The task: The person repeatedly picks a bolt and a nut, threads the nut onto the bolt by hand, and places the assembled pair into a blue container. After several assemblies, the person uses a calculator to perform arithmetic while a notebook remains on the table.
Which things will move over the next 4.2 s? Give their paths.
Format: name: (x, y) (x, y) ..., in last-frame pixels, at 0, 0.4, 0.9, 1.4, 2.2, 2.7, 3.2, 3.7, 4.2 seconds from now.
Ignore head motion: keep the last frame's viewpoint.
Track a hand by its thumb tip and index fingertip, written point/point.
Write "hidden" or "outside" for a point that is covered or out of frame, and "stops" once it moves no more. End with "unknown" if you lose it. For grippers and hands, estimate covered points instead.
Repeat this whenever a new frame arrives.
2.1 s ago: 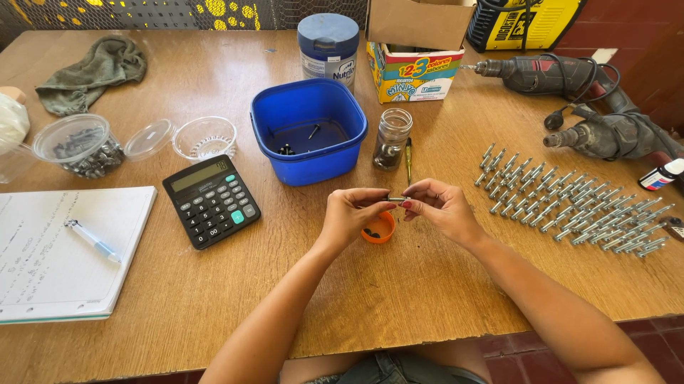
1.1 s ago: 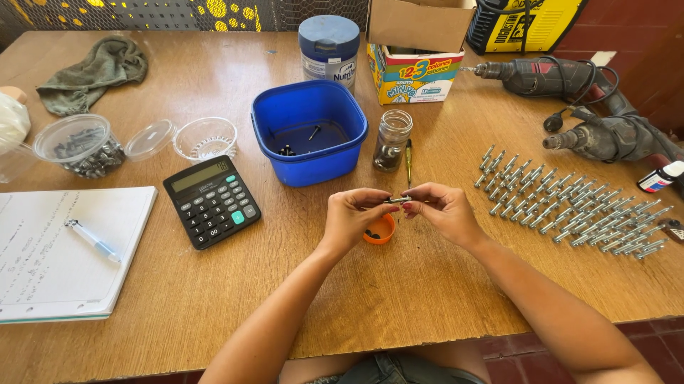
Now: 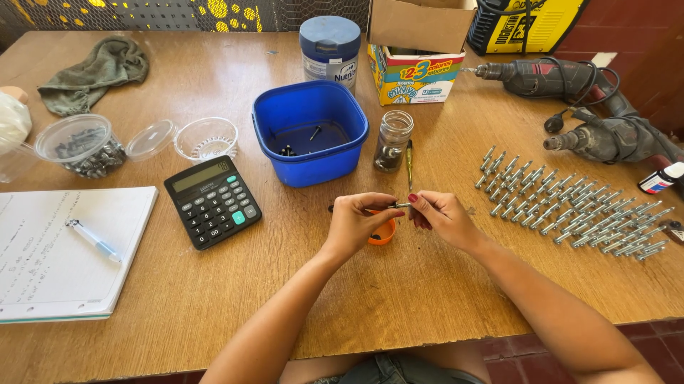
right hand: (412, 194)/(409, 217) (407, 204)/(406, 193) (412, 192)/(414, 220) (407, 203)/(405, 197) (405, 201)/(403, 199) (403, 206)/(399, 200) (409, 196)/(409, 224) (407, 200)/(407, 226) (406, 199)/(403, 213)

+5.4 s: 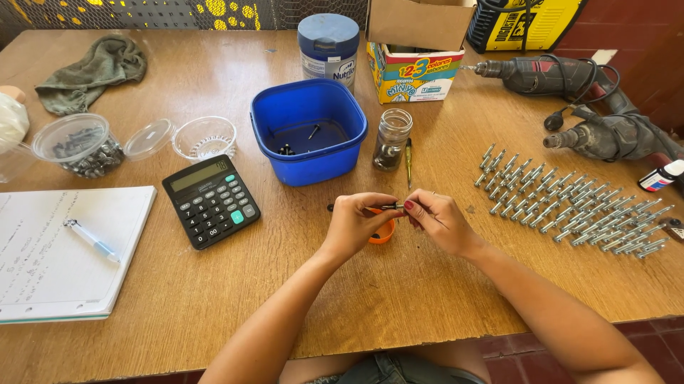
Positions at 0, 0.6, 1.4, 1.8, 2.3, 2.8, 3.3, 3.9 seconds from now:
right hand: (405, 200)/(406, 219) (405, 202)/(405, 217) (407, 200)/(410, 226) (404, 205)/(400, 213) (409, 198)/(415, 228) (405, 214)/(391, 212) (403, 223)/(403, 217) (408, 215)/(398, 214)

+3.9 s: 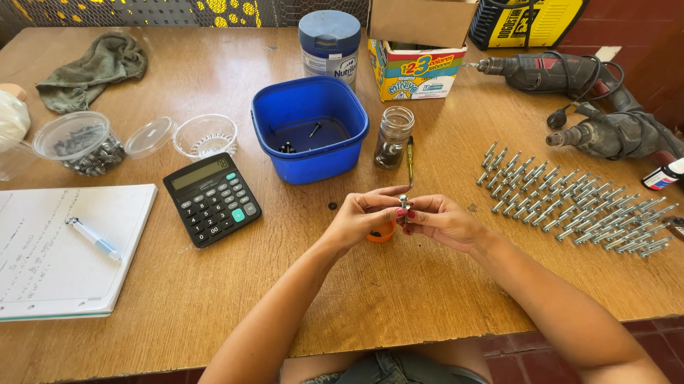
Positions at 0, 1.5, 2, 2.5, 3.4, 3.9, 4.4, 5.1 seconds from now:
right hand: (408, 213)/(398, 213) (406, 216)/(394, 214) (402, 223)/(397, 214) (408, 216)/(398, 215) (407, 220)/(402, 217) (406, 218)/(391, 217) (403, 227)/(402, 217) (403, 228)/(401, 218)

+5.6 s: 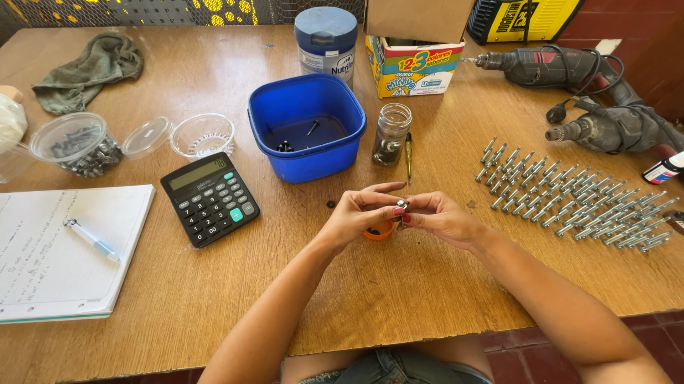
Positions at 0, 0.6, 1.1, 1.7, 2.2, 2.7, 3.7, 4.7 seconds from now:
silver bolt with black rubber nut: (402, 206) (398, 204) (402, 209) (286, 140) hidden hidden hidden hidden
silver bolt: (482, 171) (482, 171) (482, 171) (482, 171) (480, 172) (481, 173) (478, 175) (428, 186)
left hand: (402, 212)/(404, 197) (400, 210)/(401, 197) (406, 218)/(406, 201) (289, 145)/(284, 133) (343, 173)/(342, 168) (368, 225)/(368, 221) (374, 238)/(370, 234) (370, 184)/(373, 178)
right hand: (403, 218)/(394, 214) (395, 218)/(391, 214) (396, 229)/(402, 216) (393, 210)/(392, 205) (480, 167)/(481, 151) (486, 169)/(484, 161) (485, 170)/(480, 168) (425, 194)/(423, 183)

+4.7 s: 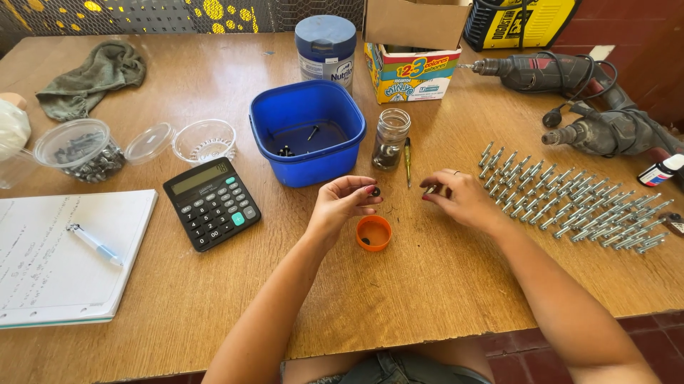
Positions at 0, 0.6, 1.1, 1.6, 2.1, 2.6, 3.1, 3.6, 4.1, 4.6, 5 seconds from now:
silver bolt: (430, 190) (406, 201) (398, 200) (396, 199) (400, 200) stops
black rubber nut: (375, 192) (390, 200) (389, 202) (387, 199) (391, 198) (388, 197) (390, 201) stops
left hand: (372, 189)/(374, 182) (386, 199)/(388, 192) (387, 201)/(388, 195) (388, 199)/(390, 195) (396, 206)/(392, 192) (396, 206)/(389, 190) (395, 208)/(393, 192) stops
right hand: (426, 198)/(424, 187) (403, 205)/(400, 200) (403, 203)/(402, 199) (404, 203)/(402, 198) (408, 204)/(405, 196) (409, 202)/(406, 186) (412, 196)/(408, 204) (408, 205)/(406, 196) (409, 195)/(404, 205) (408, 201)/(406, 198) (408, 192)/(404, 212)

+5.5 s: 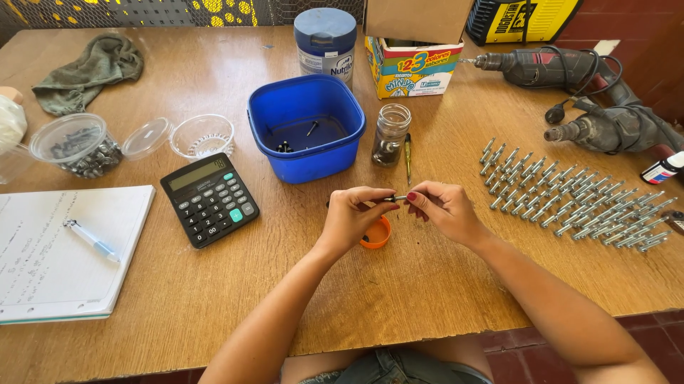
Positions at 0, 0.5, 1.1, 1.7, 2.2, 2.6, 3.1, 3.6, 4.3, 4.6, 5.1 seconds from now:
right hand: (409, 193)/(407, 204) (405, 200)/(405, 188) (407, 188)/(403, 211) (411, 188)/(415, 219) (401, 201)/(403, 189) (405, 194)/(402, 202) (401, 202)/(402, 187) (406, 194)/(403, 200) (404, 197)/(402, 192) (407, 190)/(408, 216) (404, 199)/(400, 196)

